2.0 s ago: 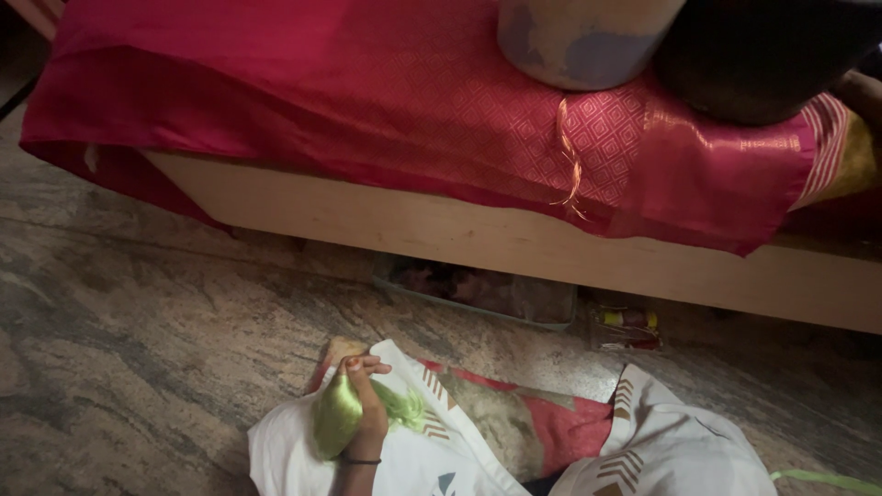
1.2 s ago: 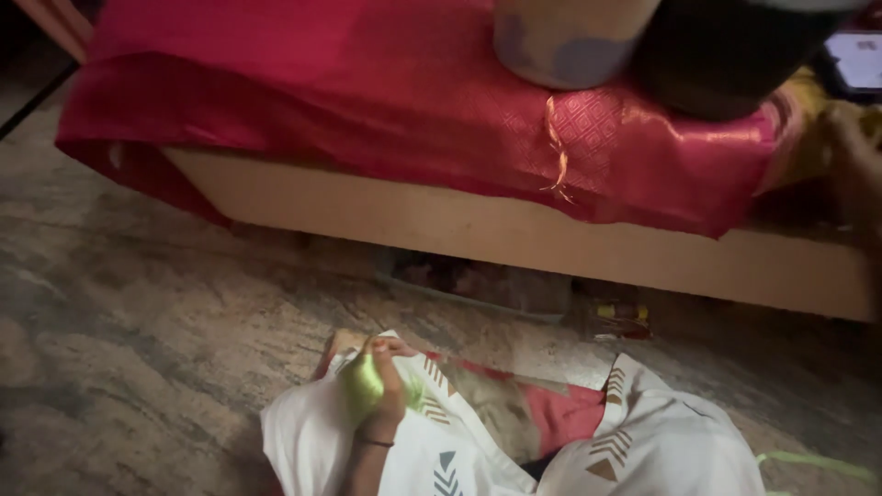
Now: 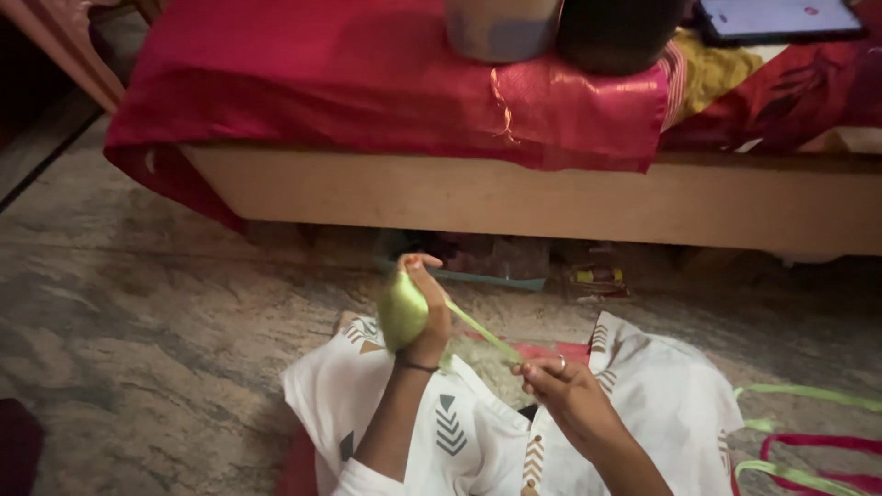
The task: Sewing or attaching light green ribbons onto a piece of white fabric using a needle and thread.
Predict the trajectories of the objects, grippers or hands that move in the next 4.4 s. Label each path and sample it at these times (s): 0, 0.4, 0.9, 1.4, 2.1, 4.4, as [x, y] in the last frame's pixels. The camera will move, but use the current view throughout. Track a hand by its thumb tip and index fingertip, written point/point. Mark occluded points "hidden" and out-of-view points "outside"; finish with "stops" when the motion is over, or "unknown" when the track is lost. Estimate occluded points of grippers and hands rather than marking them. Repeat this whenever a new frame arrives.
thick light green thread bundle: [402, 311] [384, 309] [473, 332] [468, 361] [468, 384] [544, 319]
thin light green thread strand: [485, 333] [507, 361] [506, 392] [536, 448] [533, 425] [775, 327]
left hand: [423, 258]/[439, 265] [391, 256]/[416, 263] [508, 289]/[517, 296] [498, 315]/[510, 332] [503, 351]/[522, 369] [485, 319]/[482, 314]
right hand: [531, 370]/[516, 373] [576, 424]/[563, 427] [555, 390]/[545, 368] [522, 390]/[509, 387] [555, 451]/[548, 468] [709, 323]/[720, 331]

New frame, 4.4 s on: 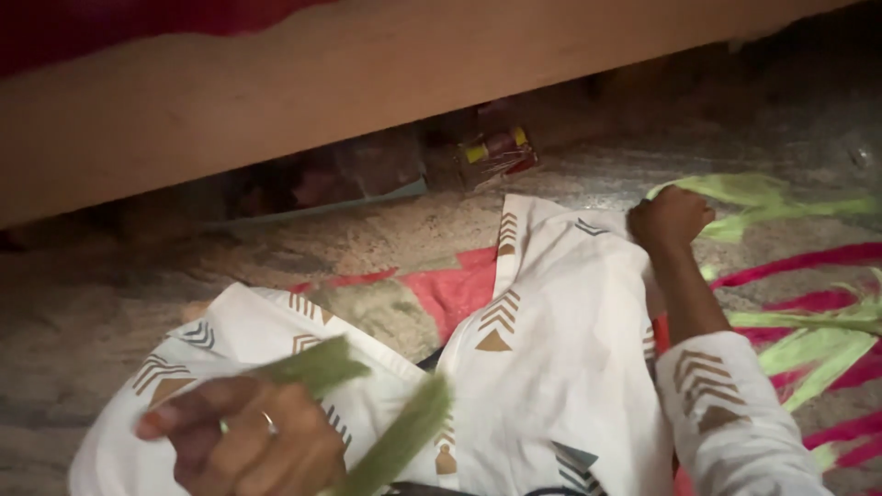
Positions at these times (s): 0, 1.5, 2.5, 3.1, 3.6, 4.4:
thick light green thread bundle: [314, 369] [118, 424] [68, 442] [124, 441] [83, 421] [253, 418]
thin light green thread strand: hidden hidden outside [331, 419] [351, 373] outside
left hand: [171, 435]/[125, 456] [171, 373]/[298, 330] [140, 388]/[229, 406] [204, 383]/[206, 286] [86, 320]/[118, 307] [279, 356]/[286, 339]
right hand: [649, 198]/[663, 204] [319, 422]/[320, 399] outside [301, 387]/[289, 342] [481, 402]/[472, 405] [370, 408]/[355, 389]

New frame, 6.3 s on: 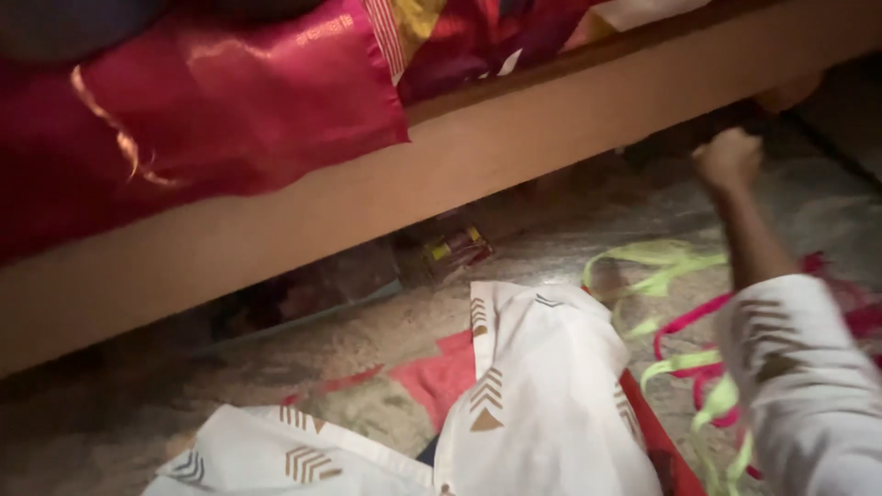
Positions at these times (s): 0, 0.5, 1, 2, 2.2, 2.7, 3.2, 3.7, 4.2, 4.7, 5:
thick light green thread bundle: hidden hidden outside [420, 410] [451, 432] [412, 445] outside outside [175, 421] [153, 398] [154, 371]
right hand: [699, 154]/[716, 154] [544, 247]/[547, 247] [405, 452]/[376, 393] [428, 424]/[435, 456] [448, 380]/[456, 413] [398, 442]/[413, 469] outside outside/[310, 456] [323, 450]/[322, 416] [311, 452]/[309, 417] [325, 412]/[324, 404]

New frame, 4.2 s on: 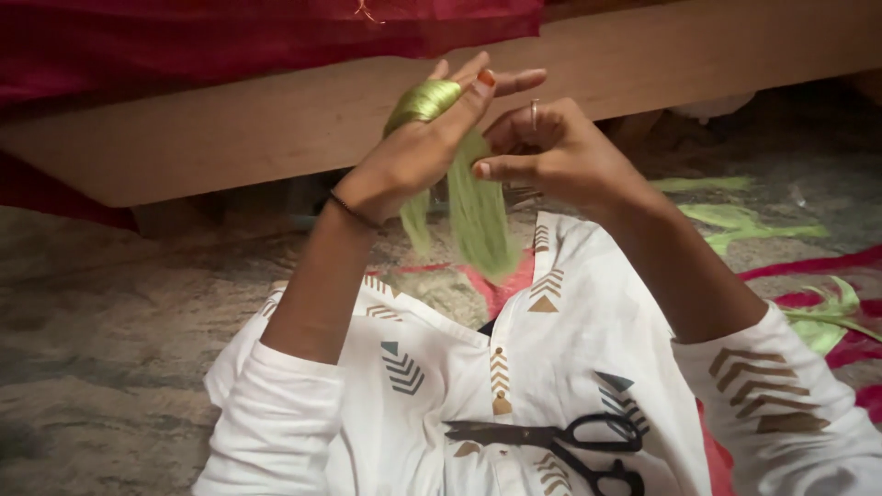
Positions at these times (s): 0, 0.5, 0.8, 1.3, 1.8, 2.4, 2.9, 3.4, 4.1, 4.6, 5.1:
thick light green thread bundle: [427, 107] [412, 99] [402, 98] [389, 101] [407, 120] [379, 119] [374, 117] [355, 120] [365, 126] [355, 118] [348, 147]
left hand: [485, 80]/[536, 83] [467, 66]/[520, 79] [448, 61]/[497, 78] [432, 59]/[472, 79] [467, 86]/[484, 88] [430, 77]/[460, 96] [415, 76]/[442, 84] [387, 76]/[427, 93] [408, 85]/[426, 83] [395, 76]/[420, 81] [380, 106]/[407, 107]
right hand: [481, 172]/[478, 160] [475, 169]/[472, 157] [475, 166]/[468, 173] [476, 170]/[464, 162] [450, 163]/[440, 150] [458, 167]/[455, 161] [455, 164]/[453, 157] [443, 174]/[435, 179] [427, 174]/[421, 165] [439, 149]/[436, 153] [440, 193]/[437, 195]

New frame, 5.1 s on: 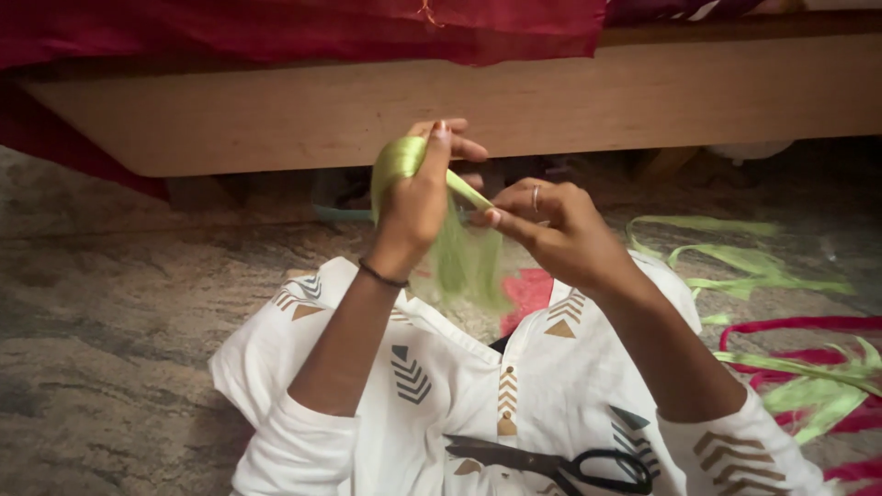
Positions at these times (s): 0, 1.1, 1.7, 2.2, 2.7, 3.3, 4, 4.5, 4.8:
thick light green thread bundle: [401, 161] [418, 167] [412, 160] [422, 156] [420, 159] [428, 157] [431, 157] [399, 162] [425, 219]
thin light green thread strand: hidden hidden hidden hidden hidden hidden hidden [497, 250] [506, 301]
left hand: [440, 124]/[464, 126] [462, 130]/[473, 127] [456, 125]/[476, 122] [471, 123]/[488, 127] [466, 126]/[485, 129] [478, 122]/[494, 127] [476, 125]/[492, 129] [453, 123]/[482, 158] [495, 186]/[504, 191]
right hand: [489, 218]/[484, 219] [501, 215]/[498, 207] [498, 215]/[492, 204] [509, 213]/[509, 199] [504, 223]/[508, 214] [510, 226]/[503, 211] [511, 215]/[502, 212] [549, 341]/[527, 338] [548, 352]/[528, 314]

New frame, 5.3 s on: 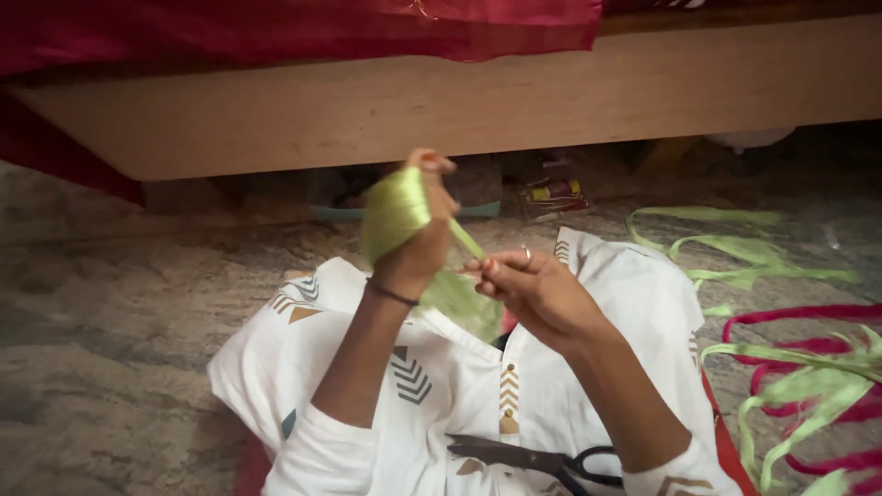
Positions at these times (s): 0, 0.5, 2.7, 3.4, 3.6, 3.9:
thick light green thread bundle: [395, 212] [337, 247] [289, 361] [381, 324] [408, 288] [398, 237]
thin light green thread strand: [469, 244] [462, 281] outside outside stops
left hand: [433, 166]/[447, 164] [344, 178]/[370, 189] [207, 323]/[234, 334] [430, 264]/[459, 276] [485, 235]/[514, 242] [478, 196]/[516, 190]
right hand: [492, 265]/[476, 267] [546, 321]/[538, 330] outside [755, 423]/[776, 398] [610, 291]/[610, 270] [464, 263]/[462, 253]

